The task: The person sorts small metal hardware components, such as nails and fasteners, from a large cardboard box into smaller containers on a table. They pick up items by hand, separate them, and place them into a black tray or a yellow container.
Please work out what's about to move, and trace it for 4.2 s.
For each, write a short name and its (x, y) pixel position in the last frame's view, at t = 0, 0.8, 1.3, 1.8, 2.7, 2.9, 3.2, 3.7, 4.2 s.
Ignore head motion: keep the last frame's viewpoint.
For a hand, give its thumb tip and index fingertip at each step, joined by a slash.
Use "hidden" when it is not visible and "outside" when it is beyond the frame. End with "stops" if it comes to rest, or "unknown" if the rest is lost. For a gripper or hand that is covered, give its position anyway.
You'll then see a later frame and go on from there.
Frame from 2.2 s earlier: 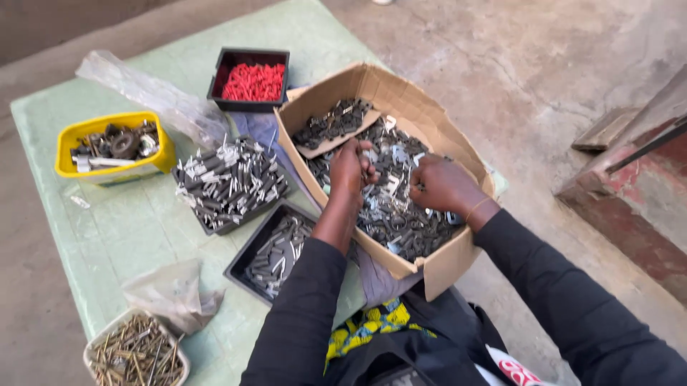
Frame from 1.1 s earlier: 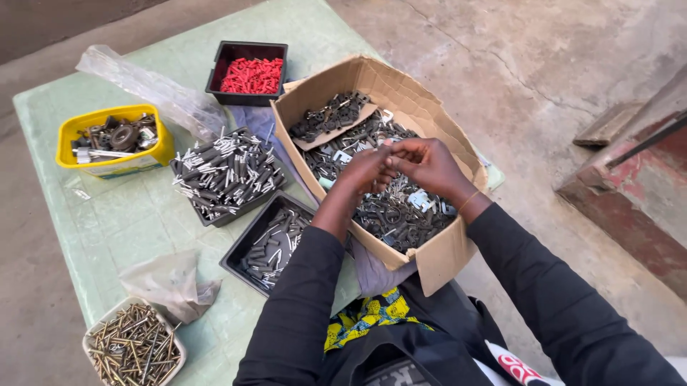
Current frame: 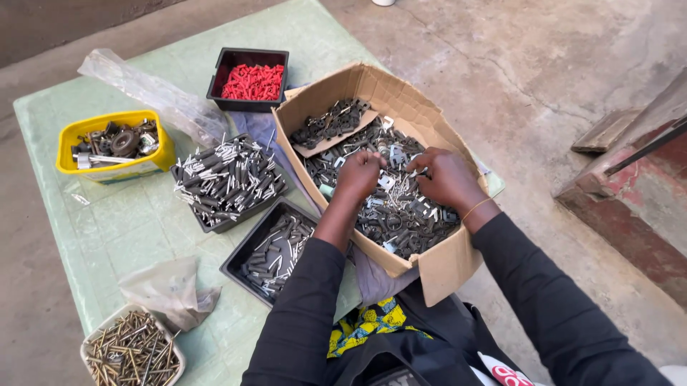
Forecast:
left hand: (377, 156)/(386, 166) (384, 168)/(389, 165) (383, 142)/(386, 156) (279, 236)/(289, 242) (259, 246)/(259, 236) (261, 253)/(258, 240) (261, 254)/(259, 240) (274, 262)/(274, 247) (275, 259)/(274, 244)
right hand: (418, 178)/(411, 170) (414, 175)/(412, 172) (405, 169)/(404, 156) (405, 165)/(403, 155) (301, 279)/(297, 273) (288, 302)/(291, 282) (299, 285)/(306, 281) (288, 236)/(285, 227) (291, 239)/(291, 233)

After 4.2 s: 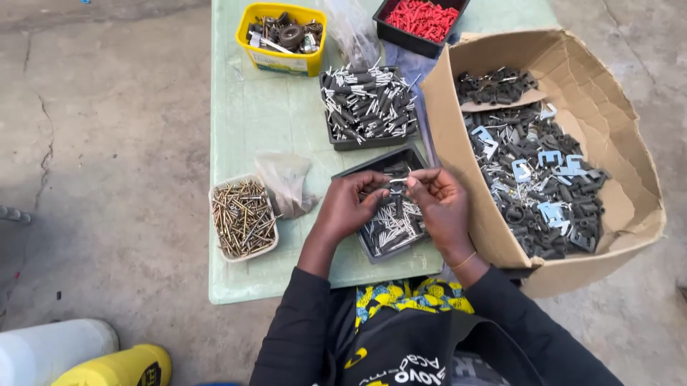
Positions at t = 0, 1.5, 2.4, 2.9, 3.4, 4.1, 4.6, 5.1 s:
right hand: (408, 180)/(410, 174) (419, 172)/(424, 167) (389, 221)/(388, 217) (407, 200)/(403, 196) (406, 192)/(403, 189) (390, 213)/(394, 210) (412, 187)/(410, 180) (401, 190)/(398, 184)

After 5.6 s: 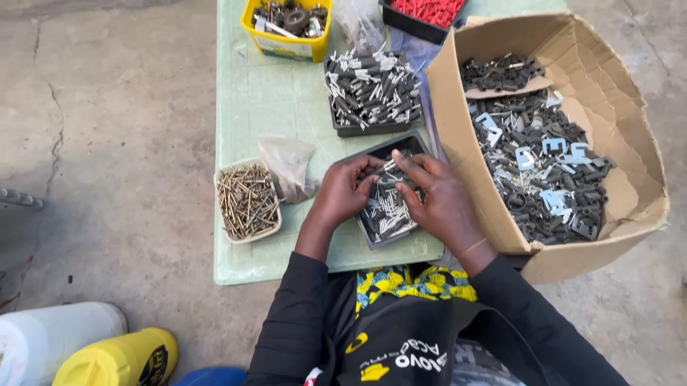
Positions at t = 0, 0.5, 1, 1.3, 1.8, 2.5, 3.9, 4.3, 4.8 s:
small black nail holder: (379, 170) (385, 179) (375, 165) (372, 157) (373, 160) hidden hidden hidden hidden
left hand: (378, 175)/(385, 162) (384, 184)/(391, 173) (376, 172)/(381, 158) (368, 162)/(378, 151) (370, 165)/(376, 154) (362, 76)/(363, 68) (455, 161)/(486, 147) (487, 135)/(511, 137) (514, 132)/(530, 121)
right hand: (401, 185)/(396, 159) (400, 180)/(399, 172) (395, 216)/(396, 215) (392, 209)/(392, 207) (406, 184)/(401, 173) (406, 183)/(398, 174) (638, 150)/(637, 127) (558, 148)/(564, 143) (547, 153)/(554, 134)

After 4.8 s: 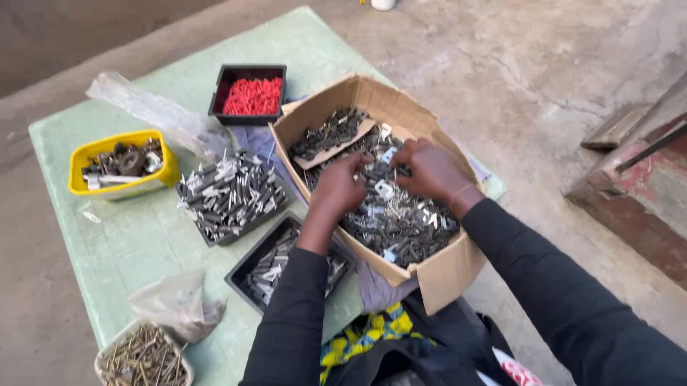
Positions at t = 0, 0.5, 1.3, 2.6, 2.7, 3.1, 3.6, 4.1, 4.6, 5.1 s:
handful of small nails: hidden hidden (360, 159) (355, 165) (353, 166) hidden hidden hidden (357, 177) (353, 167)
left hand: (361, 181)/(369, 167) (373, 174)/(372, 174) (357, 165)/(363, 162) (353, 160)/(363, 158) (353, 157)/(362, 158) (348, 132)/(354, 163) (350, 138)/(356, 165) (359, 151)/(363, 163) (352, 132)/(376, 168) (337, 121)/(367, 155)
right hand: (396, 183)/(394, 166) (369, 168)/(368, 163) (391, 182)/(390, 182) (398, 191)/(396, 186) (404, 186)/(401, 179) (403, 205)/(403, 201) (398, 214)/(391, 205) (388, 194)/(392, 194) (364, 166)/(359, 166) (356, 176)/(359, 172)

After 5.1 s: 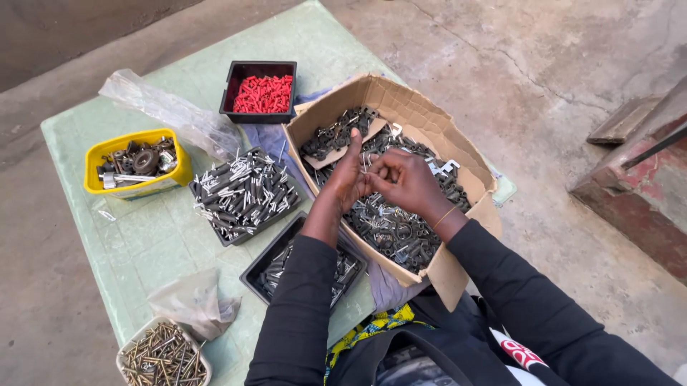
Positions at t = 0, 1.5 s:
left hand: (351, 123)/(380, 157) (359, 144)/(363, 160)
right hand: (369, 178)/(372, 174) (380, 210)/(384, 206)

